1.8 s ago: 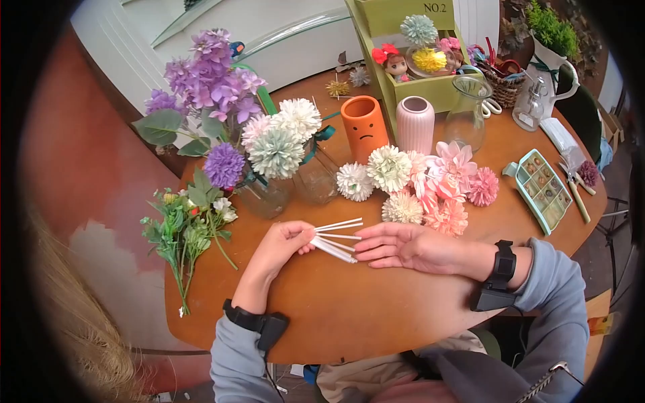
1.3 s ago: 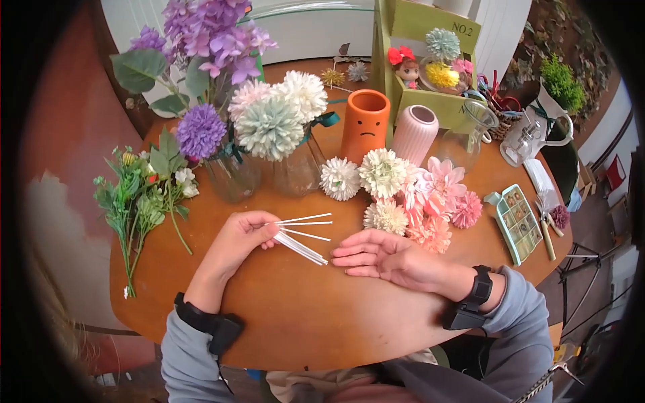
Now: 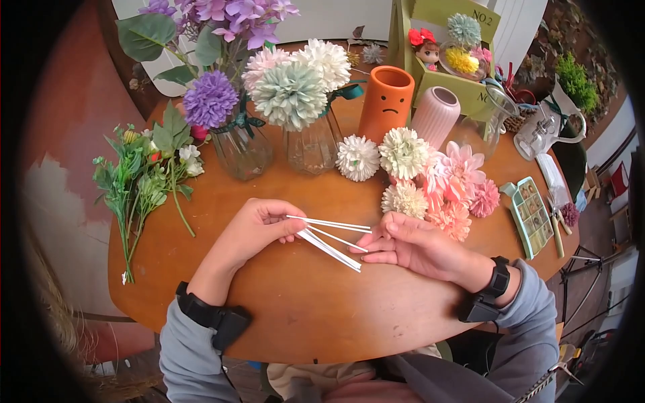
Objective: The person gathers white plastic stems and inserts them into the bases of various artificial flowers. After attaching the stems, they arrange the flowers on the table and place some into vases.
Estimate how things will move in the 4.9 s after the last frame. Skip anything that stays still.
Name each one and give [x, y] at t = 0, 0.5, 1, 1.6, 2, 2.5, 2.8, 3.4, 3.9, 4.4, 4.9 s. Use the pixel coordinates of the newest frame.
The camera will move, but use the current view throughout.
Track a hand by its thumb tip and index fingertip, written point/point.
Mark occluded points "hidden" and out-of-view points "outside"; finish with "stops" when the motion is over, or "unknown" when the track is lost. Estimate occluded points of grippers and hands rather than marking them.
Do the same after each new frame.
bundle of white plastic stems: [329, 240] [350, 262] [348, 261] [360, 268] [359, 256] [358, 252] [354, 253] [344, 265] [436, 311] [486, 271] [492, 260]
left hand: [303, 224]/[307, 224] [330, 244]/[332, 246] [327, 240]/[332, 240] [340, 246]/[350, 242] [339, 250]/[353, 239] [342, 253]/[358, 234] [342, 256]/[355, 239] [340, 255]/[355, 247] [334, 234]/[351, 238] [334, 235]/[352, 242] [336, 237]/[351, 244]
right hand: [392, 223]/[382, 233] [393, 227]/[383, 237] [384, 237]/[364, 255] [375, 259]/[349, 259] [374, 263]/[365, 277] [379, 252]/[377, 275] [378, 254]/[376, 276] [376, 261]/[366, 261] [479, 276]/[475, 270] [504, 252]/[502, 250] [507, 245]/[507, 244]

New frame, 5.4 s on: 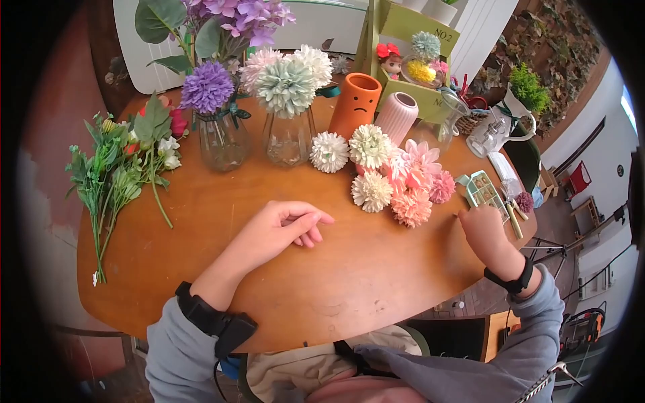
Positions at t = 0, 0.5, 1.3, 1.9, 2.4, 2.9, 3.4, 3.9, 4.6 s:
bundle of white plastic stems: [458, 216] [461, 225] [466, 241] [466, 241] [466, 241] [466, 241] [466, 241] [466, 241] hidden
right hand: [471, 225]/[467, 219] [470, 229]/[462, 200] [471, 230]/[459, 190] [472, 228]/[458, 190] [472, 229]/[456, 193] stops

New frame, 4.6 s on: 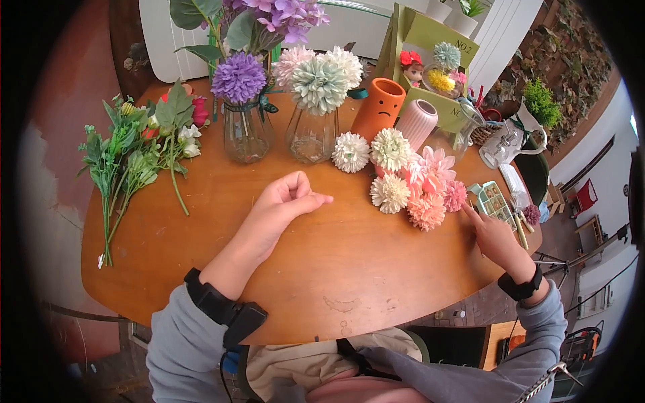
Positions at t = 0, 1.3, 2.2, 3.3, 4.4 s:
pale green pompom flower: [319, 85] [319, 85] [309, 80] [368, 24] [393, 197]
white pompom flower: [343, 68] [343, 68] hidden hidden [375, 230]
left hand: [321, 198]/[298, 199] [332, 207]/[311, 204] [315, 198]/[299, 191] [326, 210]/[310, 202] [323, 210]/[300, 197]
right hand: [483, 233]/[467, 203] [373, 98]/[368, 35] [311, 102]/[306, 52] [371, 47]/[373, 4] [394, 214]/[375, 191]

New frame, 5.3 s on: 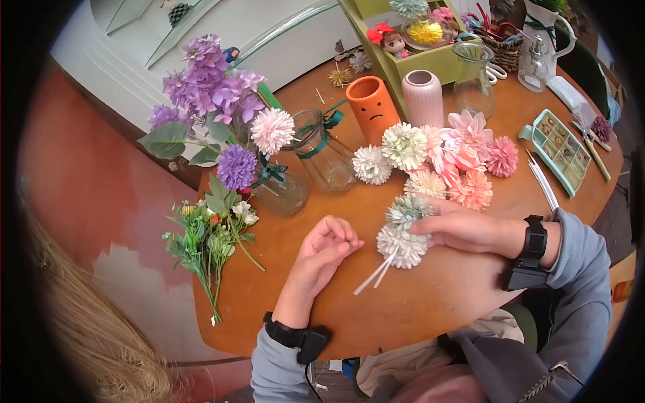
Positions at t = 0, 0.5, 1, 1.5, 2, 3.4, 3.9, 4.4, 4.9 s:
pale green pompom flower: [408, 214] [414, 215] [403, 232] [404, 248] [408, 261] stops
white pompom flower: [402, 245] [397, 226] [384, 222] [386, 221] [404, 231] [405, 220] stops
white plastic stem: [373, 276] [381, 244] [371, 242] [351, 242] [363, 240] [366, 229] stops
white plastic stem: [385, 270] [381, 246] [371, 246] [367, 245] [373, 250] [370, 239] stops
left hand: [347, 243]/[339, 237] [370, 249]/[386, 252] [363, 243]/[377, 248] [359, 241]/[367, 241] [360, 244]/[368, 244] [345, 234]/[351, 230] [347, 233]/[350, 233] stops
right hand: [411, 226]/[393, 209] [408, 233]/[399, 209] [406, 245]/[380, 211] [404, 241]/[385, 194] [410, 253]/[391, 225] [409, 243]/[393, 213] stops

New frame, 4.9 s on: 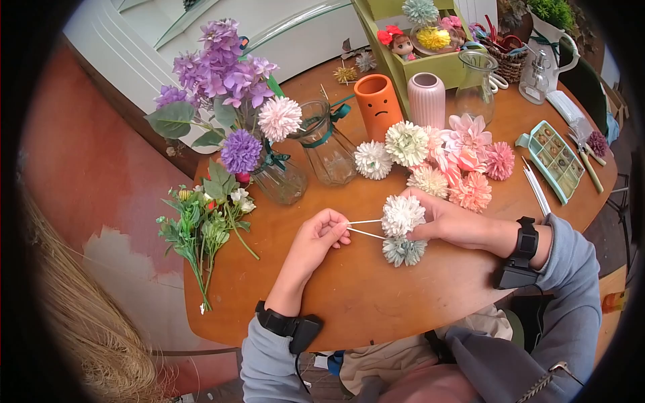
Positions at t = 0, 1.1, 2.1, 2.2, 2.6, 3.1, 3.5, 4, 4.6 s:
white plastic stem: [365, 222] [366, 223] [331, 213] [330, 210] [320, 207] [281, 196] [316, 212] stops
white plastic stem: [367, 233] [368, 235] [332, 215] [331, 212] [325, 209] [286, 217] [307, 241] stops
left hand: [345, 223]/[347, 227] [348, 227]/[347, 225] [302, 211]/[307, 207] [302, 212]/[307, 208] [291, 206]/[294, 205] [252, 198]/[258, 201] [294, 215]/[291, 201] [294, 217]/[294, 201] [297, 213]/[291, 212]

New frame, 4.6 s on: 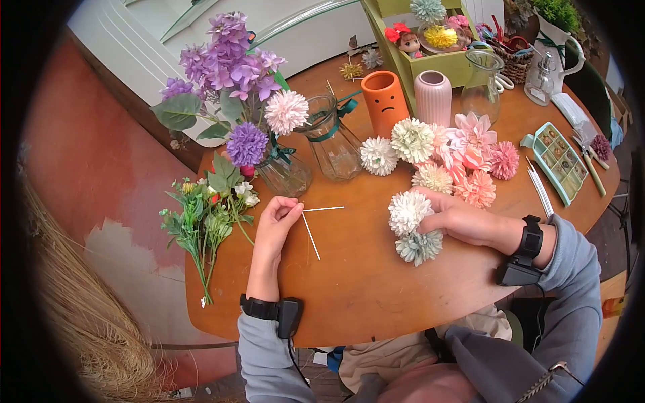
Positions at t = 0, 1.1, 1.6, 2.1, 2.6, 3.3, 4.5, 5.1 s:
pale green pompom flower: [418, 246] [419, 246] [419, 246] [419, 246] [419, 246] [423, 242] [463, 140] [458, 144]
white pompom flower: [410, 214] [411, 214] [411, 214] [411, 213] [411, 213] [404, 209] [467, 104] [440, 165]
white plastic stem: [311, 236] [311, 236] [311, 236] [311, 236] [311, 236] [311, 236] [339, 260] [350, 247]
left hand: [301, 207]/[296, 206] [303, 209]/[298, 209] [298, 203]/[289, 206] [299, 204]/[289, 206] [299, 205]/[296, 194] [321, 236]/[320, 223] [331, 249]/[330, 238] [328, 241]/[325, 236]
right hand: [419, 230]/[397, 207] [419, 230]/[397, 206] [419, 231]/[397, 207] [420, 231]/[397, 207] [420, 230]/[397, 207] [416, 221]/[394, 197] [483, 111]/[471, 96] [445, 174]/[435, 144]

